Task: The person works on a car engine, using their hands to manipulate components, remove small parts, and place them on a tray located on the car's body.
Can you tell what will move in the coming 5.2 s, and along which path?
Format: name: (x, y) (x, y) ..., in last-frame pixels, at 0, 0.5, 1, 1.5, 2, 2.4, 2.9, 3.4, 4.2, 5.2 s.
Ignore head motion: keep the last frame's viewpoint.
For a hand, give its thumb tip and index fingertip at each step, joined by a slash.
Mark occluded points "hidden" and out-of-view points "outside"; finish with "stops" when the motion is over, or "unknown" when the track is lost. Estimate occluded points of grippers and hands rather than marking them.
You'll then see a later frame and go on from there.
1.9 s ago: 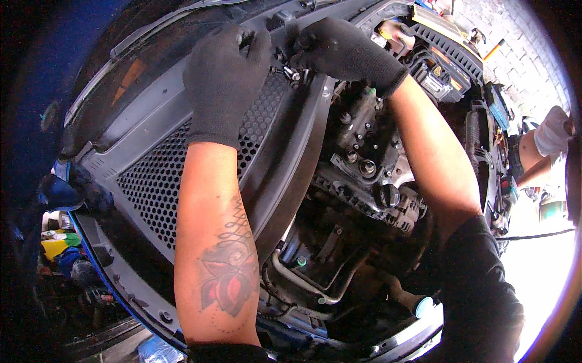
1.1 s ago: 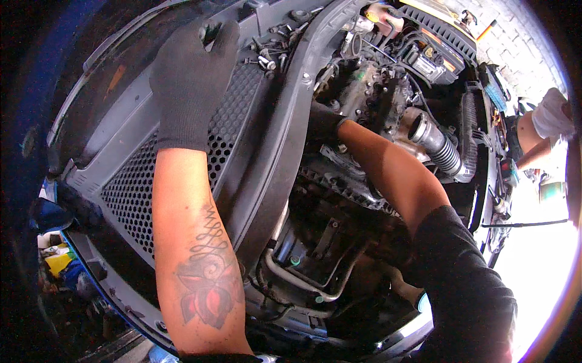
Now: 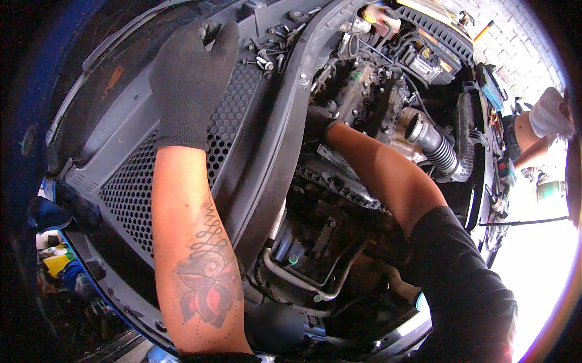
left hand: (232, 29)/(214, 31) (231, 28)/(212, 30) (233, 30)/(213, 33) (229, 31)/(206, 34) (227, 31)/(207, 36) (229, 30)/(209, 36) (237, 28)/(219, 22) (226, 27)/(209, 18) (227, 30)/(213, 11) (228, 31)/(226, 16)
right hand: (295, 120)/(289, 113) (296, 124)/(292, 117) (298, 132)/(299, 128) (297, 135)/(300, 129) (292, 132)/(290, 122) (294, 133)/(292, 127) (297, 129)/(295, 127) (296, 133)/(297, 128) (289, 131)/(290, 125) (256, 49)/(263, 42)

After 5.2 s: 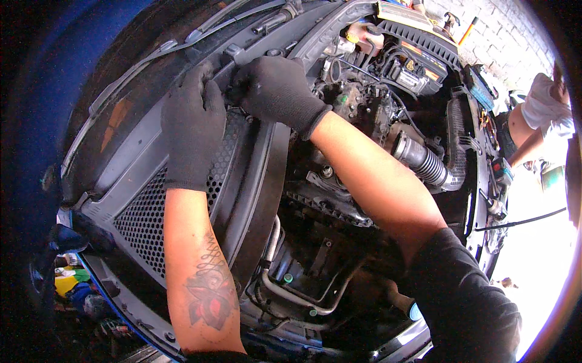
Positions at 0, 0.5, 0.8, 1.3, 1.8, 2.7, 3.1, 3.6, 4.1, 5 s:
handful of small metal bolts: hidden hidden hidden (208, 79) (204, 82) (196, 87) (194, 88) (189, 89) (187, 89) (191, 89)
left hand: (211, 81)/(208, 66) (210, 81)/(207, 66) (212, 82)/(209, 67) (233, 95)/(218, 85) (225, 81)/(211, 77) (209, 87)/(197, 73) stops
right hand: (239, 92)/(246, 83) (243, 74)/(245, 72) (250, 66)/(256, 71) (230, 68)/(235, 77) (238, 59)/(235, 69) (244, 94)/(233, 85) (275, 76)/(272, 68) (386, 191)/(383, 182) (375, 185)/(368, 178) (374, 182)/(374, 179)

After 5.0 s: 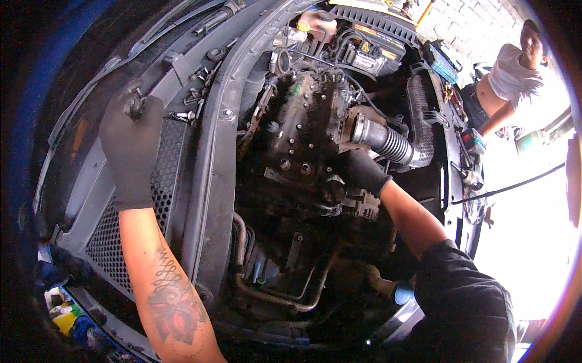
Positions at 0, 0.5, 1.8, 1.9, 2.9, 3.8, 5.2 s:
left hand: (151, 102)/(141, 89) (148, 100)/(137, 85) (152, 96)/(139, 85) (152, 96)/(139, 85) (158, 91)/(142, 93) stops
right hand: (339, 169)/(338, 166) (334, 172)/(332, 170) (335, 169)/(334, 165) (335, 169)/(334, 165) (336, 169)/(335, 165) (204, 113)/(204, 96) (279, 126)/(272, 118)

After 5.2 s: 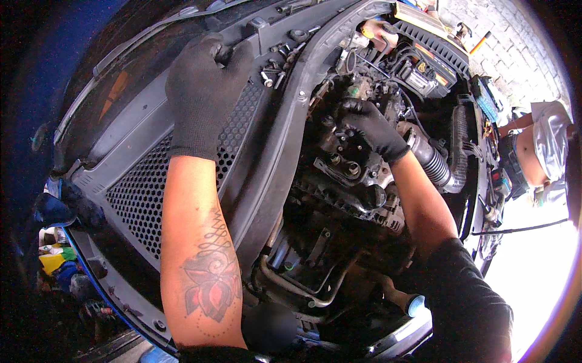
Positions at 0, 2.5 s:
left hand: (246, 51)/(228, 51) (237, 68)/(224, 63)

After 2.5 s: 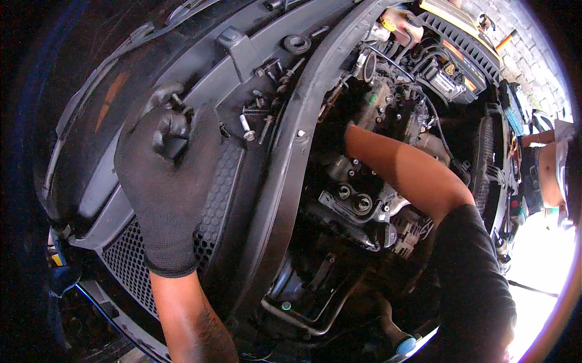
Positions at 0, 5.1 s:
left hand: (204, 116)/(184, 113) (223, 114)/(197, 101)

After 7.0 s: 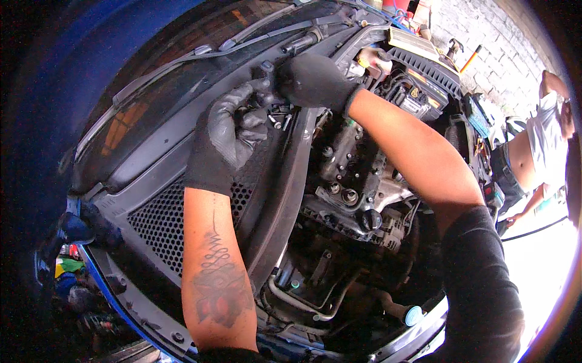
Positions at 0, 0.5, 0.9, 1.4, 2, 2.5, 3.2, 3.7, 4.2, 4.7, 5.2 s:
handful of small metal bolts: (241, 116) (238, 114) (239, 107) (240, 110) (239, 106) (242, 105) (241, 104) (241, 104) hidden hidden hidden
left hand: (247, 88)/(263, 83) (237, 86)/(255, 84) (239, 80)/(260, 83) (243, 82)/(257, 79) (234, 76)/(256, 70) (239, 75)/(254, 70) (235, 75)/(254, 71) (229, 72)/(250, 72) (235, 74)/(245, 88) (244, 78)/(257, 82) (233, 74)/(244, 92)
right hand: (284, 85)/(288, 79) (274, 82)/(267, 72) (292, 102)/(287, 97) (292, 103)/(288, 98) (290, 99)/(283, 89) (295, 97)/(279, 86) (290, 102)/(292, 94) (287, 81)/(279, 73) (275, 77)/(263, 67) (287, 90)/(283, 82) (289, 102)/(287, 95)

